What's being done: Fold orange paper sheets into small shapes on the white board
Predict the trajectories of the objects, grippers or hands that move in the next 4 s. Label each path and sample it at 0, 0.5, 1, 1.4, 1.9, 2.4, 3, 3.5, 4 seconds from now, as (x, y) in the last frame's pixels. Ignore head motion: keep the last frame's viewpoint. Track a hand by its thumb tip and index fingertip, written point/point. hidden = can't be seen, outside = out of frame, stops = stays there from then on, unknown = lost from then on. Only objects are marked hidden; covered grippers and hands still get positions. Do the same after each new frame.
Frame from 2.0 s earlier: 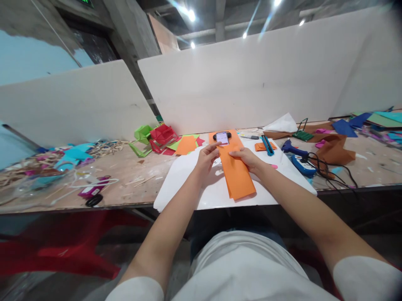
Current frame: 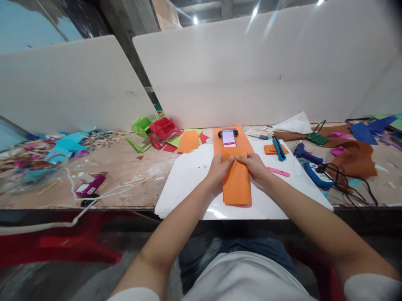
folded orange paper sheet: (237, 181) (233, 177) (234, 177) (233, 176) (233, 174) (233, 173) (233, 172) (234, 171) (234, 174)
left hand: (237, 153)/(232, 157) (231, 147)/(226, 155) unknown
right hand: (232, 156)/(234, 156) (230, 159)/(231, 157) (233, 154)/(233, 153) (234, 152)/(236, 153) (239, 149)/(241, 153) (240, 147)/(240, 152) (238, 143)/(243, 152) (242, 142)/(246, 154) (232, 136)/(229, 129)

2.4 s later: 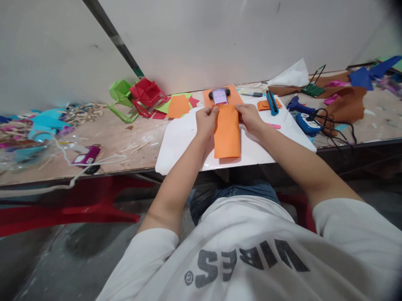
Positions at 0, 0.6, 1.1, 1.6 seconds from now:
left hand: (219, 103)/(212, 117) (218, 101)/(210, 117) (225, 110)/(221, 116) (226, 117)/(221, 118)
right hand: (232, 104)/(233, 109) (230, 100)/(235, 110) (234, 97)/(238, 111) (224, 96)/(221, 89)

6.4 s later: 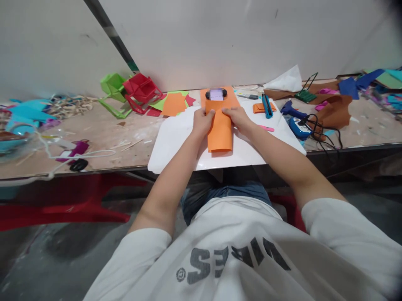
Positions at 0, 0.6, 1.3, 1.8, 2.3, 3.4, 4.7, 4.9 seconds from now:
folded orange paper sheet: (220, 128) (222, 120) (221, 120) (224, 116) (224, 116) (222, 109) stops
left hand: (215, 110)/(213, 113) (222, 112)/(219, 115) (220, 110)/(215, 115) (226, 112)/(221, 109) (224, 111)/(221, 111) (220, 108)/(216, 116) stops
right hand: (217, 108)/(222, 111) (225, 100)/(227, 105) (220, 109)/(222, 109) (222, 104)/(225, 106) (223, 104)/(225, 104) unknown

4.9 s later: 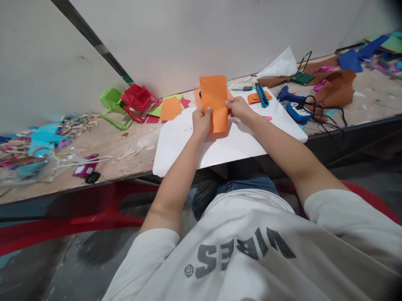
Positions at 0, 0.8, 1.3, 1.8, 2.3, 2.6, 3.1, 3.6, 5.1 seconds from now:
folded orange paper sheet: (215, 105) (212, 104) (215, 105) (218, 109) (222, 114) (222, 115) (218, 124) (216, 124) (208, 102)
left hand: (211, 104)/(209, 113) (208, 99)/(209, 105) (212, 100)/(212, 107) (217, 103)/(217, 109) (220, 107)/(218, 112) (219, 108)/(218, 110) (212, 100)/(212, 108) (209, 99)/(208, 110) (208, 99)/(206, 101)
right hand: (219, 102)/(224, 104) (216, 99)/(223, 107) (217, 91)/(222, 104) (219, 87)/(223, 99) (228, 79)/(232, 94) (221, 91)/(226, 97) (213, 103)/(217, 105) (211, 105)/(219, 109) (215, 98)/(227, 109)

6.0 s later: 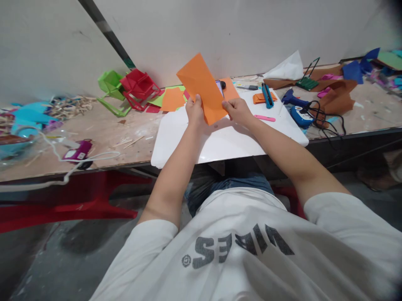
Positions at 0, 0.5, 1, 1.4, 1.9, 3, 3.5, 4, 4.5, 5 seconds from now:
folded orange paper sheet: (203, 89) (205, 91) (211, 92) (210, 94) (217, 101) (216, 109) (216, 115) (221, 139) (222, 134) (228, 132)
left hand: (193, 84)/(202, 93) (200, 86)/(203, 93) (185, 83)/(206, 93) (201, 85)/(211, 94) unknown
right hand: (217, 98)/(230, 112) (220, 93)/(231, 111) (220, 99)/(229, 109) (220, 106)/(227, 113) (220, 95)/(225, 107) (221, 108)/(227, 106) (218, 111)/(226, 110) unknown

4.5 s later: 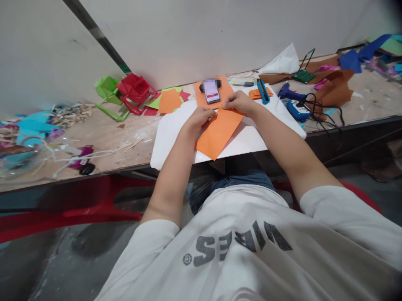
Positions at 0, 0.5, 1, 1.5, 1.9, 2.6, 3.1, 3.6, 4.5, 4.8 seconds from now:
folded orange paper sheet: (220, 133) (225, 130) (228, 116) (224, 109) (224, 102) (212, 118) (218, 110) (216, 111) (217, 111) (215, 114)
left hand: (217, 114)/(210, 114) (219, 118)/(211, 117) (209, 113)/(201, 112) (190, 94)/(187, 101) (203, 99)/(196, 103) (198, 96)/(193, 104) (197, 85)/(205, 95) (210, 97)/(205, 102) (208, 94)/(203, 101) (212, 99)/(205, 100)
right hand: (219, 111)/(225, 107) (224, 107)/(230, 103) (236, 96)/(240, 97) (238, 92)/(240, 92) (243, 85)/(242, 86) (234, 66)/(232, 89) (214, 103)/(224, 103) (213, 101)/(223, 103) stops

